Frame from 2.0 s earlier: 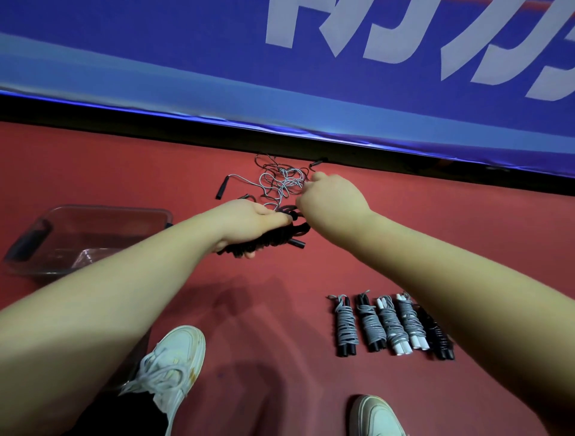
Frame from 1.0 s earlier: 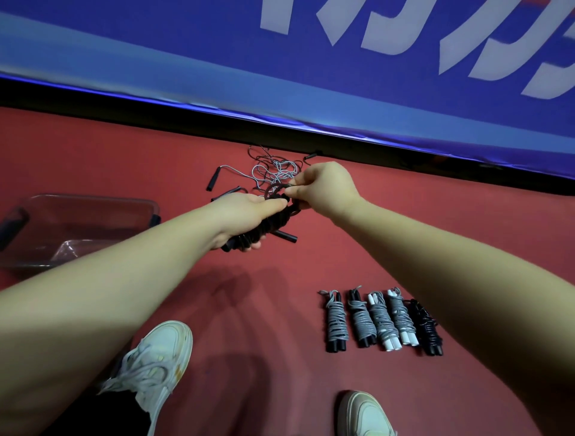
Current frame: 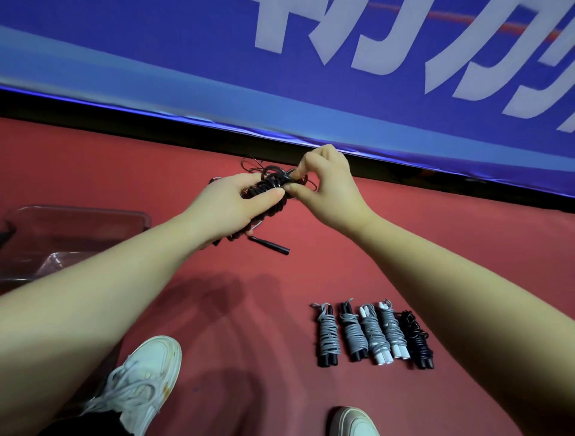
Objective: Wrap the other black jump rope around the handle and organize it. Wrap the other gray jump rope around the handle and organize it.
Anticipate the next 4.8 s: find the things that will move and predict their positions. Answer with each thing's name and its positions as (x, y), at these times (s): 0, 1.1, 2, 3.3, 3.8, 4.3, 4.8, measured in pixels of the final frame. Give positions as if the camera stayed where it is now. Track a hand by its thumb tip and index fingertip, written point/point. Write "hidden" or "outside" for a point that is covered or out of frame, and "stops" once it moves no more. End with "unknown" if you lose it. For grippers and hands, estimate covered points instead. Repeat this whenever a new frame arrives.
bundled black jump rope: (259, 200) (254, 210) (273, 234) (307, 338) stops
left hand: (283, 187)/(288, 188) (274, 218)/(264, 186) (293, 249)/(265, 224) (317, 343)/(298, 336) (292, 264)/(272, 256) (250, 244)/(232, 234) (242, 208)/(235, 209)
right hand: (284, 186)/(290, 180) (290, 177)/(286, 185) (287, 207)/(292, 214) (314, 307)/(313, 305) (316, 250)/(317, 252) (329, 255)/(332, 250) (287, 244)/(287, 242)

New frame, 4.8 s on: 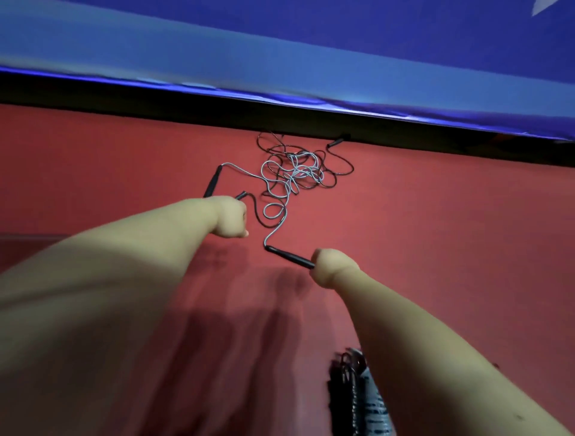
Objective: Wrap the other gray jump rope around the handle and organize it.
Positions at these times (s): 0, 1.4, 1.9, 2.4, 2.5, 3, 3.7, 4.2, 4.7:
gray jump rope with black handles: (283, 187) (262, 203) (267, 218) (261, 220) (261, 220) (257, 168) (301, 174) (303, 120) (318, 172)
left hand: (248, 229)/(239, 226) (245, 226)/(247, 245) (204, 241)/(206, 253) (207, 233)/(207, 237) (208, 236)/(208, 239) (222, 208)/(193, 174) (275, 260)/(258, 261) (307, 222)/(283, 190) (287, 239)/(286, 222)
right hand: (314, 270)/(314, 263) (245, 223)/(253, 224) (280, 241)/(277, 237) (259, 251)/(267, 235) (260, 246)/(268, 237) (253, 160)/(250, 161) (347, 70)/(341, 88) (338, 73)/(339, 86) (397, 123)/(389, 136)

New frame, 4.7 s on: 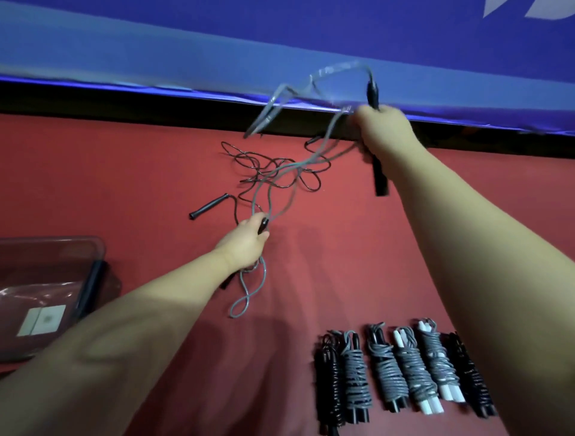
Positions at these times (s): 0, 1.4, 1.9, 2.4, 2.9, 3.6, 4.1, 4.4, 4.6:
gray jump rope with black handles: (292, 166) (247, 322) (254, 287) (295, 195) (263, 199) (270, 278) (250, 235) (215, 238) (212, 242)
left hand: (265, 230)/(264, 215) (291, 293)/(281, 298) (277, 276)/(253, 286) (195, 179)/(194, 193) (141, 118)/(152, 136) (264, 225)/(246, 229) (227, 182)/(222, 200) (196, 156)/(213, 182) (198, 143)/(198, 170)
right hand: (355, 115)/(349, 128) (315, 245)/(298, 218) (280, 252)/(285, 255) (403, 217)/(400, 216) (348, 251)/(347, 258) (340, 216)/(327, 208) (293, 213)/(276, 236) (217, 247)/(227, 241) (197, 277)/(219, 244)

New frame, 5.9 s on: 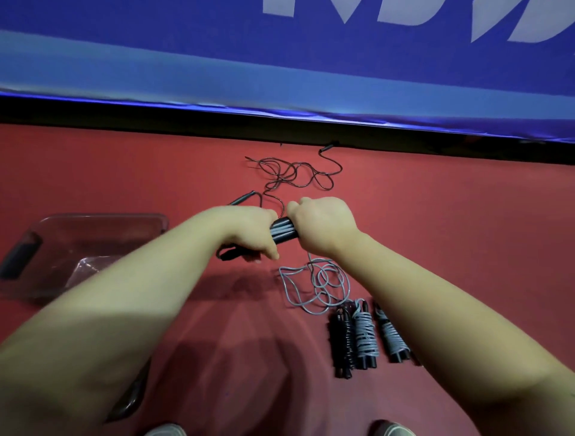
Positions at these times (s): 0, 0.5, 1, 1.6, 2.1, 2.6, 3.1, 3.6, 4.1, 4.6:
gray jump rope with black handles: (282, 231) (287, 226) (282, 231) (280, 225) (275, 223) (272, 228) (274, 241) (262, 187) (261, 229) (292, 229)
left hand: (278, 259)/(272, 239) (264, 241)/(260, 231) (275, 246)/(270, 227) (254, 229)/(254, 223) (264, 236)/(253, 225) (276, 241)/(243, 226) (274, 253)/(250, 238) (261, 189)/(232, 174) (262, 233)/(241, 220) (291, 237)/(272, 228)
right hand: (303, 218)/(295, 211) (304, 233)/(299, 210) (306, 225)/(304, 218) (289, 227)/(297, 220) (300, 213)/(308, 216) (296, 215)/(303, 216) (293, 223)/(297, 216) (290, 228)/(292, 239) (275, 197)/(280, 186) (293, 209)/(301, 218)

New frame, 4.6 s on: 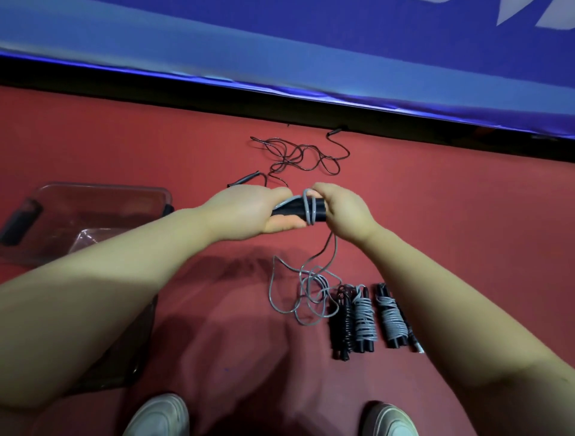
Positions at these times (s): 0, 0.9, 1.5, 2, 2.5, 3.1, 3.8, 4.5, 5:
gray jump rope with black handles: (301, 209) (262, 181) (291, 225) (292, 205) (266, 156) (249, 156) (263, 163) (243, 168) (240, 156)
left hand: (301, 218)/(281, 207) (255, 190)/(237, 187) unknown
right hand: (303, 189)/(310, 199) (291, 212)/(294, 213) (283, 205)/(294, 190) (297, 194)/(299, 210) (288, 212)/(279, 214) (344, 204)/(329, 200) (287, 220)/(279, 213) (290, 207)/(296, 205) (277, 208)/(290, 207)

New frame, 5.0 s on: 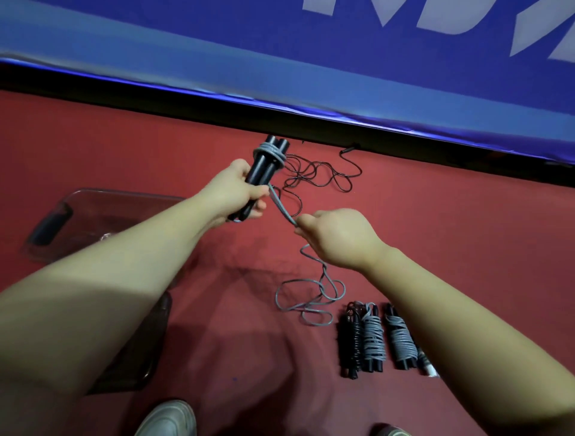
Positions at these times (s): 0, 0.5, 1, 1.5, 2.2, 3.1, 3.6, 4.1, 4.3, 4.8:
gray jump rope with black handles: (264, 173) (283, 194) (310, 226) (288, 179) (284, 195) (310, 178) (268, 151) (325, 168) (326, 158) (252, 160)
left hand: (266, 188)/(259, 179) (268, 213)/(274, 199) (291, 243)/(300, 237) (281, 195)/(278, 175) (272, 210)/(273, 191) (298, 195)/(295, 164) (264, 162)/(258, 138) (314, 184)/(325, 152) (316, 171)/(324, 139) (246, 173)/(240, 147)
right hand: (296, 223)/(308, 222) (324, 178)/(335, 177) (316, 200)/(320, 201) (306, 211)/(305, 207) (304, 196)/(304, 196) (314, 200)/(314, 219) (351, 250)/(339, 240) (310, 218)/(299, 185) (285, 202)/(281, 203) (304, 204)/(315, 221)

